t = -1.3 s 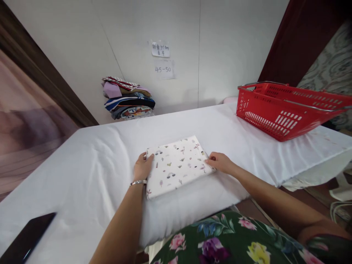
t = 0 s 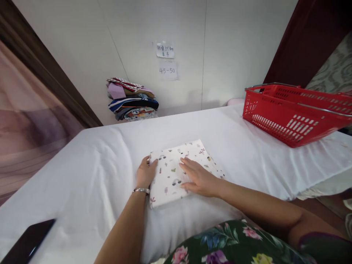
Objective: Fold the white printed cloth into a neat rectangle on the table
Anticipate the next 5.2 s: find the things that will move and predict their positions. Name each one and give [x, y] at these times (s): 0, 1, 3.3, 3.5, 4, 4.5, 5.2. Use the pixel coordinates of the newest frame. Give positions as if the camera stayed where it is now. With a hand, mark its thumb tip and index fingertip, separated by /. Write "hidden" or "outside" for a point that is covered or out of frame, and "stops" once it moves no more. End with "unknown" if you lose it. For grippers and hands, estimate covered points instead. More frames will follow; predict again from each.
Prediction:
white printed cloth: [182, 169] [180, 172] [188, 161] stops
left hand: [156, 160]/[151, 156] [156, 160]/[151, 156] [153, 152]/[146, 152] [156, 163]/[152, 164] [181, 176]/[180, 184] [180, 195]/[181, 202] [149, 157]/[151, 153]
right hand: [185, 183]/[181, 164] [187, 154]/[188, 143] unknown

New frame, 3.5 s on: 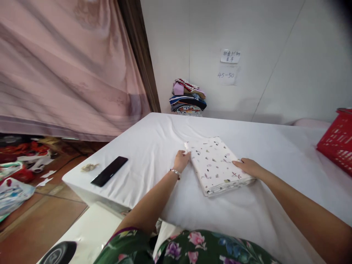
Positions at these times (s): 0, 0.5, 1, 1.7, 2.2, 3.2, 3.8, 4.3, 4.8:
left hand: [190, 152]/[186, 152] [208, 172]/[205, 179] [202, 187]/[201, 193] [186, 146]/[189, 143] [184, 145]/[187, 144] [206, 156]/[203, 148] [199, 158]/[190, 149] [198, 154]/[191, 150] [198, 169]/[203, 176]
right hand: [233, 161]/[238, 165] [233, 161]/[239, 167] [234, 161]/[239, 167] [210, 188]/[203, 174] [209, 187]/[203, 174] [216, 153]/[217, 144] [233, 165]/[232, 155] [234, 168]/[236, 161] unknown

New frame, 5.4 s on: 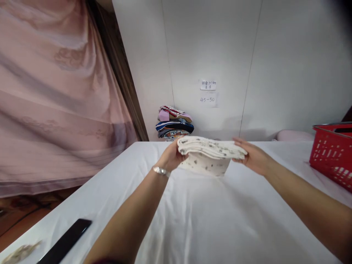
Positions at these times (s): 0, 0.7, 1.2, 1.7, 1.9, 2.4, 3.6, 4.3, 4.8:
white printed cloth: [208, 153] [210, 177] stops
left hand: [183, 138]/[187, 141] [195, 186]/[190, 188] [201, 197]/[202, 192] [203, 199]/[205, 198] [203, 198]/[205, 199] [203, 198]/[205, 199] [202, 198]/[205, 196] [205, 202]/[205, 198] [205, 201]/[207, 200]
right hand: [235, 145]/[233, 138] [232, 190]/[231, 180] [230, 197]/[226, 196] [227, 198]/[224, 202] [229, 198]/[225, 201] [228, 202]/[223, 203] [228, 200]/[225, 203] [229, 199]/[226, 203] [230, 198]/[228, 202]

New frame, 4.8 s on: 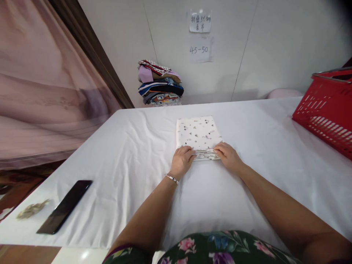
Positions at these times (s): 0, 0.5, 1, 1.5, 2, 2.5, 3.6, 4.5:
left hand: [194, 155]/[196, 154] [193, 154]/[195, 155] [193, 155]/[194, 156] [193, 157]/[193, 155] [194, 159]/[194, 153] [192, 154]/[192, 154] [192, 153]/[192, 152] [183, 158]/[188, 153]

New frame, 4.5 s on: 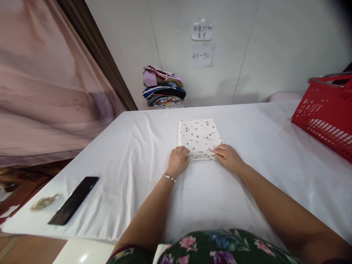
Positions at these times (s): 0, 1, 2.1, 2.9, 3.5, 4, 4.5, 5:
left hand: [185, 157]/[190, 153] [182, 158]/[186, 153] [198, 161]/[201, 153] [194, 146]/[191, 138] [195, 133]/[189, 127] [195, 135]/[190, 129] [195, 126]/[189, 122] [193, 127]/[186, 123]
right hand: [215, 154]/[212, 155] [216, 154]/[212, 156] [201, 147]/[200, 140] [199, 130]/[203, 122] [201, 130]/[207, 124] [198, 126]/[203, 120] [199, 126]/[205, 121] unknown

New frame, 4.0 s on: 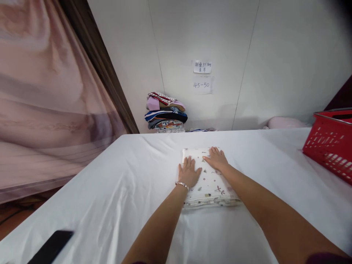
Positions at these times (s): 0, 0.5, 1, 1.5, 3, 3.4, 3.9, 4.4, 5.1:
white printed cloth: [207, 176] [206, 175] [206, 175] [206, 175] [207, 175] [210, 176] [228, 187] [228, 192] [229, 189]
left hand: [200, 168]/[194, 159] [200, 157]/[193, 151] [197, 156]/[190, 150] [201, 174]/[192, 164] [190, 183]/[181, 174] [194, 187]/[187, 184] [234, 224]/[233, 223] [190, 188]/[190, 184] [185, 171]/[188, 168]

